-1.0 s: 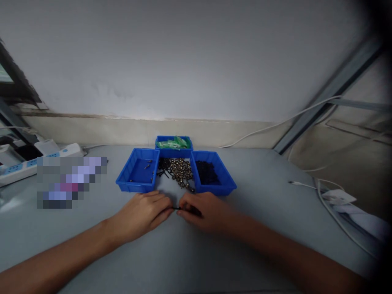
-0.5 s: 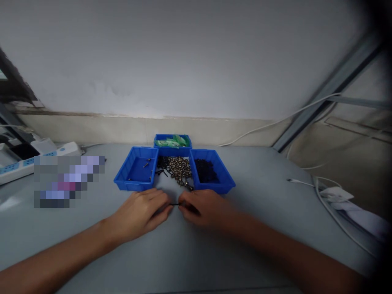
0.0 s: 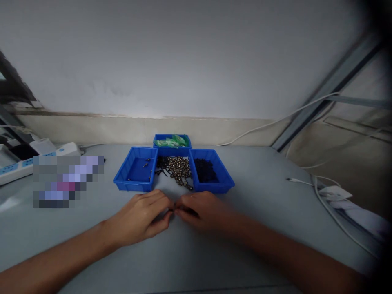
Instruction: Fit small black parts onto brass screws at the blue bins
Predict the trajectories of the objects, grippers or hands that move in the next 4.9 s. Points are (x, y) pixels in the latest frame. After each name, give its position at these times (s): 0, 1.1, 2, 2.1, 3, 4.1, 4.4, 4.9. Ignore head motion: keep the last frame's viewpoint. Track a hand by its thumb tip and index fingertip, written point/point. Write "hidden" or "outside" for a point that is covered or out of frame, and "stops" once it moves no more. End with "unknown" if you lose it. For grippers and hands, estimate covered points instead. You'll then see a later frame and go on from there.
left hand: (169, 214)/(172, 212) (169, 210)/(168, 210) (172, 217)/(176, 212) (170, 212)/(173, 210) (171, 212)/(170, 212) (170, 208)/(166, 211) (174, 220)/(176, 220) (168, 208)/(167, 210)
right hand: (179, 214)/(182, 216) (180, 205)/(180, 206) (181, 210)/(182, 214) (180, 209)/(183, 211) (180, 210)/(181, 214) (181, 206)/(180, 207) (181, 218)/(183, 221) (182, 207)/(181, 205)

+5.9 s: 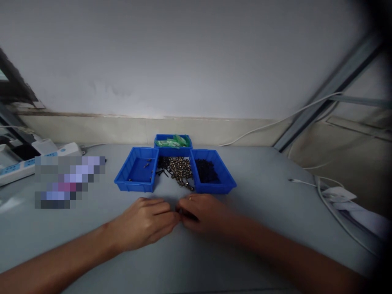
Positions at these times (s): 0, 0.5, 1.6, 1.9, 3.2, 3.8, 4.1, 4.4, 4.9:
small black sleeve: (178, 212) (178, 208) (177, 205) (178, 211) (179, 207) hidden hidden hidden hidden
left hand: (175, 222)/(176, 221) (170, 210)/(166, 214) (170, 209)/(165, 213) (173, 214)/(169, 220) (171, 210)/(168, 215) (170, 211)/(166, 214) (168, 212)/(164, 215) (166, 213)/(162, 217) (164, 212)/(163, 216)
right hand: (185, 216)/(185, 218) (183, 214)/(179, 209) (183, 208)/(183, 207) (182, 217)/(178, 212) (181, 215)/(182, 211) (200, 178)/(198, 176) (187, 172)/(187, 172) (168, 178)/(167, 181) (174, 176)/(169, 176)

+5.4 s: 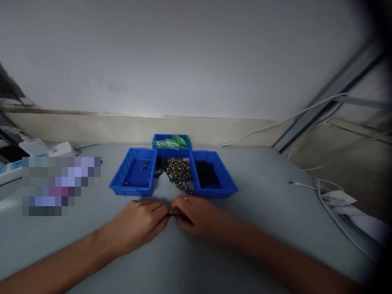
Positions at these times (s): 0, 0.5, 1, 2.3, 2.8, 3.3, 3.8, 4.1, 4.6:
small black sleeve: (175, 215) (173, 214) (173, 215) (171, 223) (173, 215) (174, 216) (174, 219) stops
right hand: (179, 218)/(178, 219) (178, 218)/(180, 219) (177, 220)/(176, 220) (176, 227)/(176, 227) (177, 219)/(176, 219) (181, 221)/(181, 222) (180, 227)/(185, 227) stops

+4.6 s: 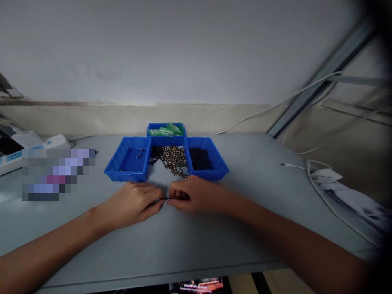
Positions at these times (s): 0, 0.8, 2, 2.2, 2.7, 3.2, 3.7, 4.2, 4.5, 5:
left hand: (162, 202)/(155, 205) (161, 201)/(154, 204) (160, 199)/(154, 203) (162, 199)/(159, 200) (160, 199)/(160, 200) (162, 199)/(160, 200) (160, 194)/(157, 195) (162, 203)/(162, 202) (163, 206)/(166, 202) (160, 197)/(159, 197)
right hand: (173, 204)/(178, 205) (172, 203)/(176, 204) (171, 199)/(174, 200) (170, 197)/(172, 200) (169, 198)/(170, 199) (169, 196)/(173, 200) (169, 196)/(170, 197) (171, 200)/(175, 202) stops

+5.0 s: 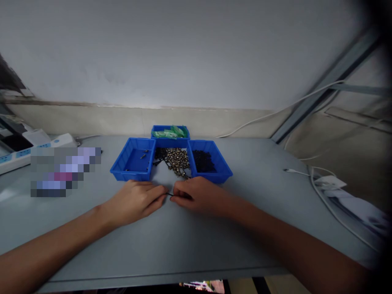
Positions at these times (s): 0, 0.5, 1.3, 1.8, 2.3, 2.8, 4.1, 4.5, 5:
right hand: (175, 200)/(178, 201) (173, 199)/(175, 200) (173, 197)/(176, 203) (172, 200)/(177, 202) (178, 195)/(175, 193) (176, 200)/(178, 200) (176, 195)/(171, 194) stops

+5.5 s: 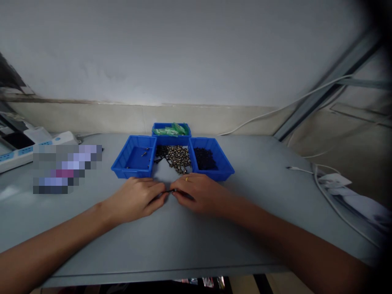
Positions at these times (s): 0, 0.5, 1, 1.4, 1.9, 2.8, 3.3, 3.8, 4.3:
left hand: (166, 195)/(161, 197) (166, 193)/(162, 195) (166, 197)/(167, 196) (165, 194)/(163, 195) (165, 193)/(163, 193) (166, 193)/(164, 194) (163, 195)/(162, 195) (165, 196)/(168, 194) (167, 195)/(165, 195)
right hand: (176, 195)/(171, 194) (175, 192)/(172, 193) (173, 194)/(176, 199) (172, 194)/(176, 195) (176, 191)/(179, 195) (177, 192)/(180, 196) (177, 195)/(179, 199) (174, 192)/(177, 199) (174, 194)/(177, 196)

